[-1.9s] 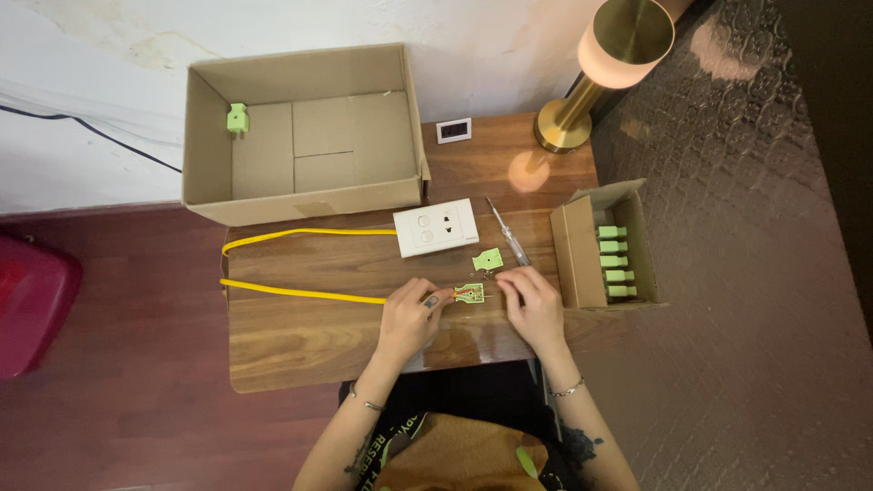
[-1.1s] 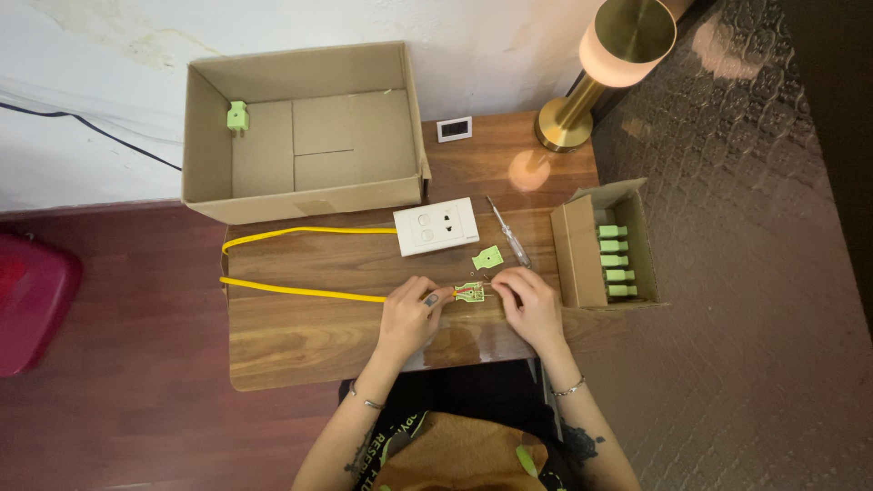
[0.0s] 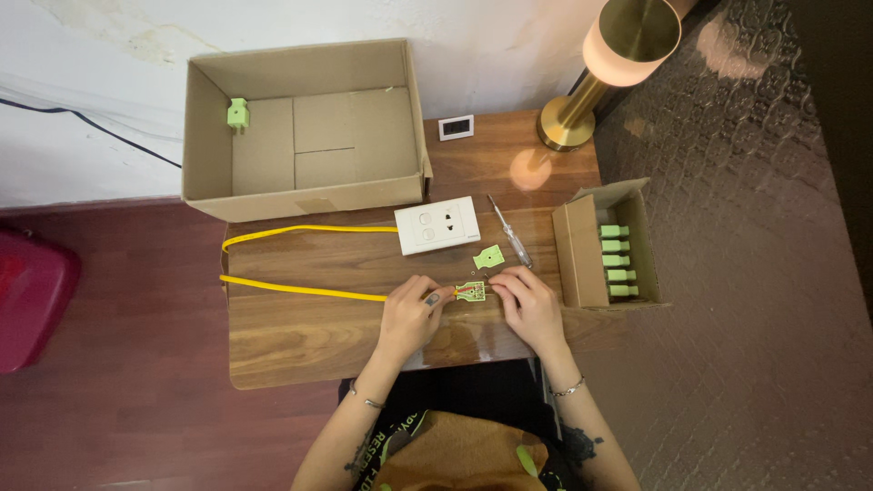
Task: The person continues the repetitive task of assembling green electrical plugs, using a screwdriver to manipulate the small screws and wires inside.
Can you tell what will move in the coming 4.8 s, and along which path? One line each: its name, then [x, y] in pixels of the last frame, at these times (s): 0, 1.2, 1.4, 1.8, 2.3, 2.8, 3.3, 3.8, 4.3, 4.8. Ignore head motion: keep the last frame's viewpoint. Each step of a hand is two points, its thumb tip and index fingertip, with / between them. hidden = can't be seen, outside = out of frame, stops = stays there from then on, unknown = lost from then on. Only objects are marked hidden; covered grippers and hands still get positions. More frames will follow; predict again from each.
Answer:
green plug cover: [488, 256] [485, 257] [485, 254] [486, 260] [472, 291] stops
left hand: [447, 291]/[446, 292] [446, 291]/[447, 292] [446, 291]/[446, 292] [446, 291]/[447, 292] [447, 291]/[447, 292] [446, 291]/[449, 291] [465, 299]/[463, 286] [466, 295]/[460, 298] [464, 298]/[460, 300] [464, 272]/[466, 271]
right hand: [491, 283]/[485, 283] [492, 259]/[488, 247] [489, 263]/[488, 246] [486, 273]/[487, 252] [474, 301]/[470, 280] [472, 301]/[469, 283] [476, 302]/[471, 289] [481, 295]/[482, 296] [475, 296]/[475, 282] [475, 297]/[476, 282]

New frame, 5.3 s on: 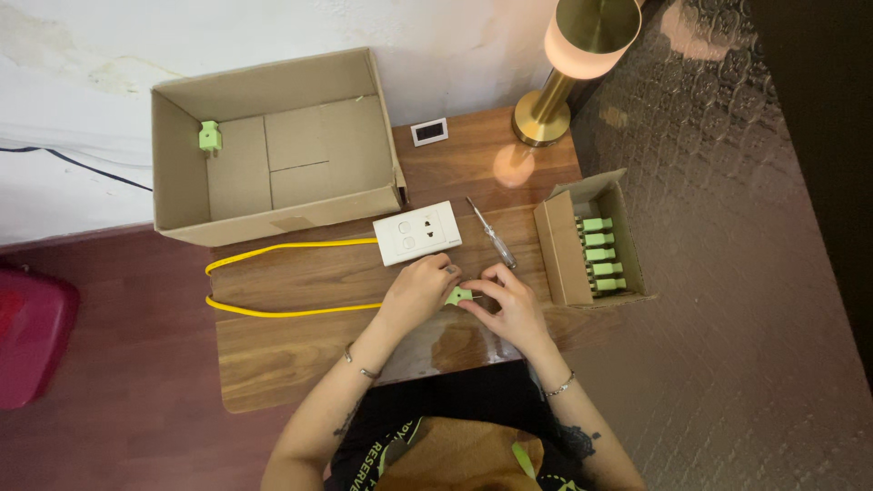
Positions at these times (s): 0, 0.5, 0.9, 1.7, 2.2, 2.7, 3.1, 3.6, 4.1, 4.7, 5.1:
green plug body with prongs: [460, 296] [466, 294] [467, 294] [465, 294] [462, 301] [457, 287] [468, 266] stops
green plug cover: [460, 295] [466, 293] [467, 294] [465, 294] [462, 301] [457, 288] [468, 266] stops
left hand: [452, 281]/[448, 281] [451, 303]/[447, 294] [452, 302]/[452, 295] [448, 307]/[450, 300] [442, 311]/[447, 307] [450, 301]/[452, 285] [459, 278]/[460, 266] stops
right hand: [459, 300]/[460, 286] [459, 301]/[461, 285] [459, 302]/[461, 285] [457, 302]/[461, 285] [456, 313]/[458, 290] [480, 280]/[473, 273] [470, 283]/[472, 280] [478, 268]/[474, 272] [466, 267]/[464, 266] [474, 263]/[478, 257] [472, 259]/[479, 253]

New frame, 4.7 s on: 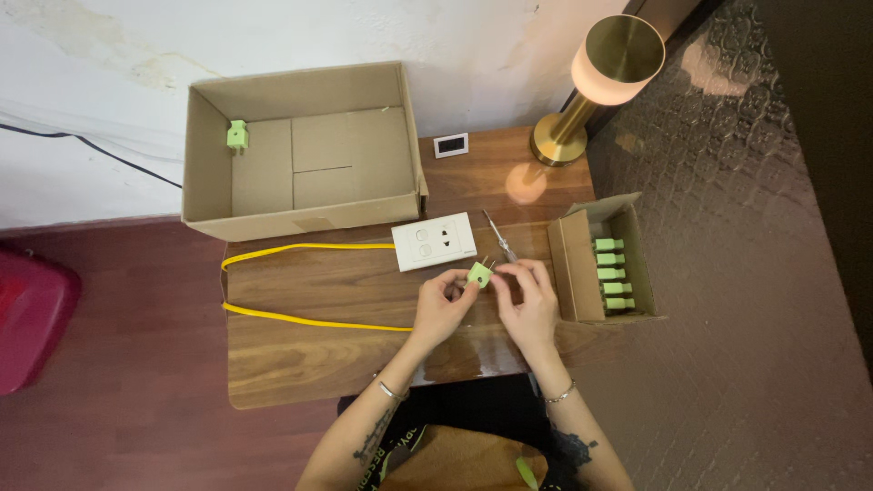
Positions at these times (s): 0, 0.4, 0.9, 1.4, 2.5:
clear-handled screwdriver: [501, 240] [501, 240] [509, 254] [530, 303] [514, 300]
right hand: [490, 275]/[494, 270] [488, 271]/[495, 266] [509, 272]/[518, 271] [539, 318]/[540, 308] [512, 312]/[527, 308]

